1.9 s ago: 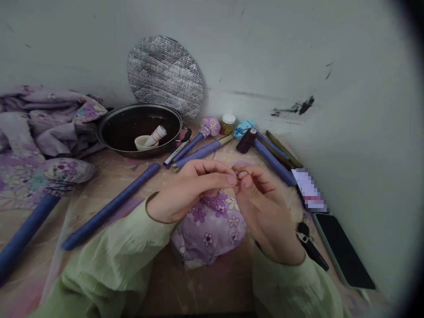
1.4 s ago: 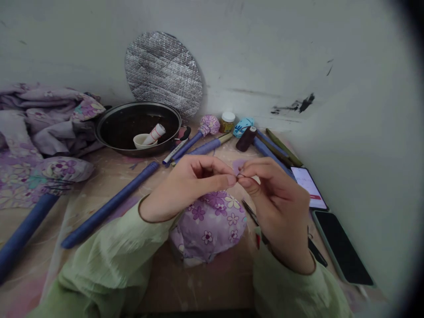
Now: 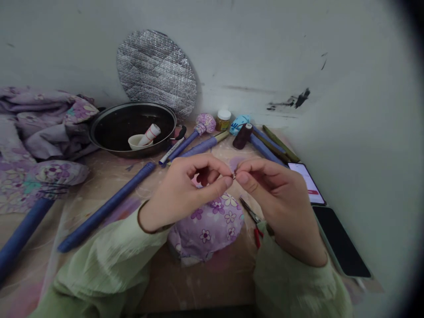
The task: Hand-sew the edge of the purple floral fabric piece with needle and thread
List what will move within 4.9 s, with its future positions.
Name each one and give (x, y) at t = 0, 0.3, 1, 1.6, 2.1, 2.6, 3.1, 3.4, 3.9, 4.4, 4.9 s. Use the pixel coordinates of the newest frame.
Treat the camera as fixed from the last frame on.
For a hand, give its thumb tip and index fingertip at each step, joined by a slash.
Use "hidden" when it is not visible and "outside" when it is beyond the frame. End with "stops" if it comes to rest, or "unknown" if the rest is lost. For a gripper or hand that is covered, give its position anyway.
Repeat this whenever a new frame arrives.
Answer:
sewing needle with dark thread: (234, 176) (232, 175) (231, 177) (234, 179) (232, 178) (230, 175) (238, 186) (240, 185) (237, 186) (236, 178) (235, 176)
left hand: (234, 181)/(229, 182) (230, 179)/(226, 182) (227, 180)/(227, 187) (232, 178)/(236, 175) (231, 177)/(230, 181) (226, 173)/(224, 176) (223, 168)/(237, 171) (243, 195)/(243, 193) (234, 178)/(239, 190) (236, 176)/(242, 172) (237, 176)/(239, 179)
right hand: (235, 175)/(234, 179) (234, 175)/(233, 179) (236, 174)/(235, 178) (236, 178)/(239, 183) (231, 178)/(232, 181) (236, 173)/(229, 174) (245, 183)/(245, 168) (241, 182)/(248, 181) (240, 185)/(235, 189) (242, 178)/(238, 185) (241, 173)/(234, 179)

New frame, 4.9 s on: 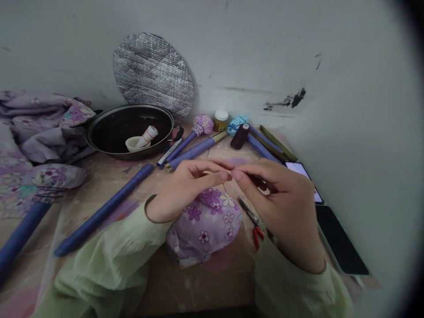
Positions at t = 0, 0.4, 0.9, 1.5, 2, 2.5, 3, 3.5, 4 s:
sewing needle with dark thread: (231, 176) (235, 175) (238, 171) (240, 173) (243, 173) (246, 173) (249, 172) (247, 167) (255, 165)
left hand: (233, 176)/(235, 179) (236, 180)/(237, 184) (236, 181)/(237, 188) (235, 185)/(242, 196) (237, 187)/(243, 201) (238, 190)/(244, 204) (239, 192)/(247, 205) (232, 181)/(247, 194) (237, 183)/(243, 185)
right hand: (237, 173)/(230, 179) (243, 170)/(236, 176) (248, 166)/(241, 172) (250, 164)/(246, 168) (255, 162)/(251, 166) (257, 162)/(252, 164) (262, 160)/(255, 165) (264, 161)/(259, 165) (271, 163)/(268, 166)

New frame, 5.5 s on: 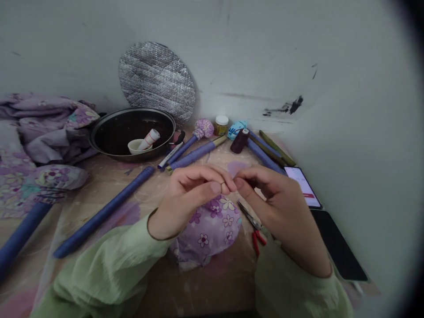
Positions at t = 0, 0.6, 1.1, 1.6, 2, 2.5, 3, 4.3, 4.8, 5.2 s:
sewing needle with dark thread: (233, 180) (235, 184) (238, 184) (235, 180) (237, 178) (224, 179) (220, 184) (222, 173) (229, 173) (229, 174)
left hand: (226, 186)/(231, 196) (230, 189)/(240, 189) (235, 190)/(238, 185) (240, 186)/(235, 191) (236, 182)/(234, 187) (222, 175)/(216, 178) (227, 185)/(217, 186) (218, 173)/(218, 175) (231, 183)/(230, 183) (230, 185)/(229, 187)
right hand: (235, 181)/(233, 184) (235, 185)/(231, 175) (238, 179)/(235, 184) (237, 177)/(233, 175) (243, 173)/(240, 175) (226, 182)/(226, 180) (211, 192)/(211, 201) (220, 175)/(219, 180) (231, 169)/(229, 173) (228, 177)/(228, 176)

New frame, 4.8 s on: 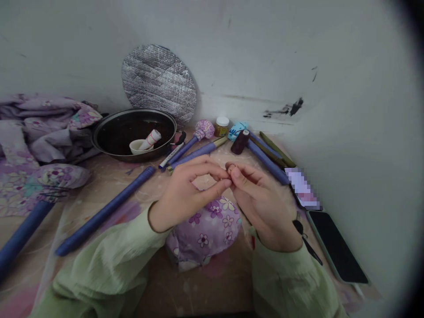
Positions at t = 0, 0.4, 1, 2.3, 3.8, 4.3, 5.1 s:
sewing needle with dark thread: (229, 173) (229, 174) (227, 176) (228, 179) (236, 180) (236, 181) (226, 178)
left hand: (231, 183)/(230, 183) (230, 185)/(229, 186) (225, 184)/(227, 187) (223, 184)/(227, 190) (235, 189)/(232, 196) (235, 184)/(241, 196) (223, 168)/(231, 176)
right hand: (231, 169)/(229, 173) (228, 177)/(228, 176) (227, 178)/(225, 180) (232, 180)/(230, 179) (237, 181)/(242, 176) (240, 178)/(241, 177) (228, 186)/(222, 184)

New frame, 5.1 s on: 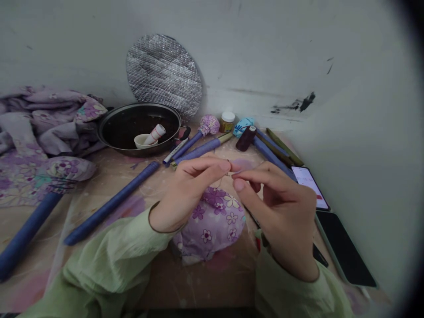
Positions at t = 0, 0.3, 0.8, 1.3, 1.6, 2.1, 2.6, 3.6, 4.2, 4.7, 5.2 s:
sewing needle with dark thread: (234, 173) (235, 174) (235, 176) (235, 177) (236, 179) (234, 178) (240, 178) (246, 177) stops
left hand: (231, 163)/(240, 171) (235, 168)/(244, 170) (235, 167)/(242, 175) (237, 175)/(238, 192) (241, 180)/(238, 193) (235, 180)/(239, 192) (234, 177)/(241, 191) (237, 183)/(244, 200) (239, 188)/(245, 205) (230, 175)/(248, 199) (232, 175)/(246, 196)
right hand: (235, 182)/(229, 180) (233, 181)/(228, 183) (237, 179)/(234, 184) (237, 181)/(224, 167) (235, 179)/(227, 175) (234, 179)/(231, 193) (248, 173)/(245, 180) (258, 166)/(250, 174) (262, 163)/(255, 170) (265, 164)/(258, 170) (266, 164)/(254, 172)

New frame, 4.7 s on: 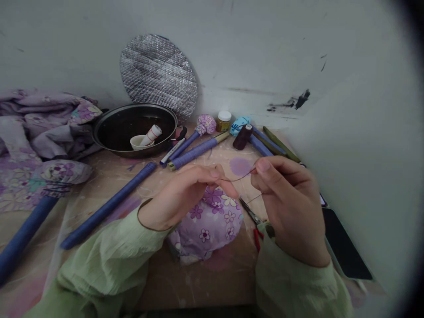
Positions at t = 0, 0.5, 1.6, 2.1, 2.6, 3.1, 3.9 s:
sewing needle with dark thread: (242, 177) (242, 176) (236, 183) (237, 185) (235, 191) (238, 189) (234, 191)
left hand: (223, 174)/(241, 197) (226, 174)/(240, 195) (235, 194)/(240, 198) (241, 197)/(239, 183) (241, 198)/(224, 184) (240, 195)/(238, 199) (239, 197)/(237, 197)
right hand: (258, 162)/(251, 168) (259, 162)/(247, 170) (240, 183)/(233, 180) (236, 184)/(236, 192) (237, 190)/(233, 193) (246, 179)/(241, 183) (233, 190)/(232, 191)

